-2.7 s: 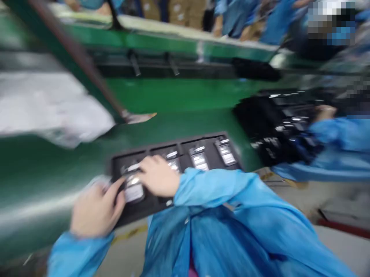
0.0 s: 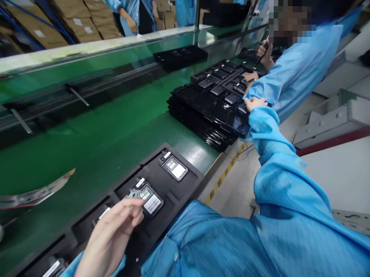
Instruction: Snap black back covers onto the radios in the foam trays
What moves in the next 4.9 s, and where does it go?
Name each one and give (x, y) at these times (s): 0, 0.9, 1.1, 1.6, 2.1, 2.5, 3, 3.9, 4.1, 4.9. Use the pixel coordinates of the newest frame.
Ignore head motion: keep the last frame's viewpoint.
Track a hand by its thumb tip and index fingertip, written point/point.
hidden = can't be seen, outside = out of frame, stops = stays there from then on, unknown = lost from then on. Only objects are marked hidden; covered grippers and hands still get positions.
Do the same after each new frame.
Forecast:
black back cover: (243, 109) (235, 110) (235, 109) (217, 129) (181, 172) (177, 166) (172, 179) (168, 181) stops
bunch of small white cards: (134, 195) (132, 195) (128, 198) (132, 212) (169, 174) (171, 172) (157, 192) (161, 186) stops
left hand: (131, 206)/(140, 203) (131, 204)/(139, 198) (128, 207)/(135, 202) (153, 216)/(158, 211) (181, 186)/(179, 180) (177, 180)/(179, 181) (176, 197)/(171, 195) (180, 193)/(173, 191) stops
right hand: (246, 99)/(251, 101) (237, 97)/(243, 101) (235, 97)/(243, 99) unknown

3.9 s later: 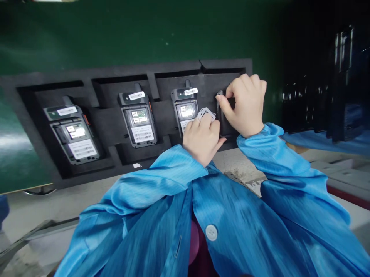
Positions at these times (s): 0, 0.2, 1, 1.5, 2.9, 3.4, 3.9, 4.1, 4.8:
black back cover: hidden hidden hidden hidden outside outside (307, 73) (199, 113) (188, 118)
bunch of small white cards: (206, 115) (207, 114) (207, 113) (207, 118) (158, 122) (158, 122) (161, 119) stops
left hand: (222, 138)/(215, 130) (222, 137)/(215, 129) (222, 137)/(215, 129) (220, 139)/(225, 119) (179, 139)/(180, 123) (181, 142)/(180, 124) (188, 143)/(181, 118) (188, 143)/(179, 117) (185, 140)/(176, 117)
right hand: (217, 96)/(227, 97) (216, 97)/(225, 100) (225, 99)/(228, 103) (240, 124)/(225, 111) outside unknown

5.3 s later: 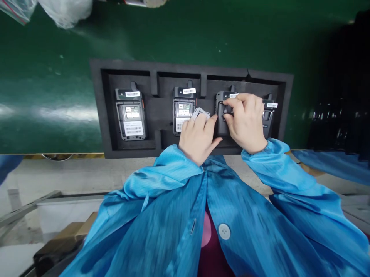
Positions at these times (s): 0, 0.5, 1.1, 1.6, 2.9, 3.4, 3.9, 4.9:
black back cover: hidden hidden hidden hidden hidden outside (261, 64) (186, 112)
bunch of small white cards: (201, 114) (203, 114) (207, 122) (197, 116) hidden (145, 107) (152, 111) (156, 112)
left hand: (218, 138)/(214, 116) (219, 137)/(215, 116) (218, 142)/(222, 120) (211, 136)/(220, 121) unknown
right hand: (224, 116)/(224, 102) (227, 115)/(222, 102) (239, 122)/(226, 111) (306, 90)/(299, 65) unknown

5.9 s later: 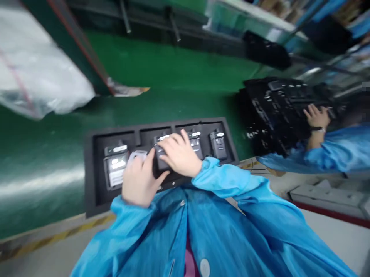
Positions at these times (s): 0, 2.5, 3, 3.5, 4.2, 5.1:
black back cover: hidden (300, 60) (152, 115) (124, 164) (130, 162) (136, 162)
bunch of small white cards: (138, 157) hidden (71, 190) (85, 183) (86, 182) (89, 180)
right hand: (163, 157)/(160, 143) (307, 51)/(325, 39) (141, 122)/(131, 99) (109, 169)/(104, 156) (117, 165)/(110, 152) (115, 167)/(114, 154)

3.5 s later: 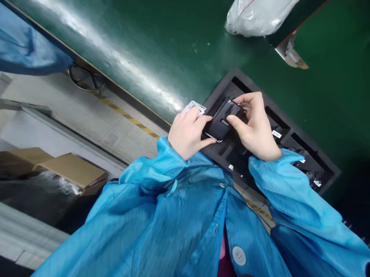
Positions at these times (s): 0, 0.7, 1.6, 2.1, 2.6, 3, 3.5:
black back cover: (224, 120) (224, 121) (224, 125) (219, 123) (214, 120) (210, 114) (210, 114)
bunch of small white cards: (195, 108) (196, 107) (198, 108) (197, 109) (206, 107) hidden hidden
left hand: (214, 140)/(210, 118) (213, 139)/(210, 118) (213, 140)/(213, 115) (212, 139)/(220, 113) (210, 137)/(219, 115) (200, 128)/(182, 123) (197, 116)/(185, 107)
right hand: (229, 117)/(236, 102) (229, 118)/(234, 102) (223, 118)/(230, 106) (231, 126)/(235, 102) (233, 139)/(229, 120) outside (369, 253)/outside

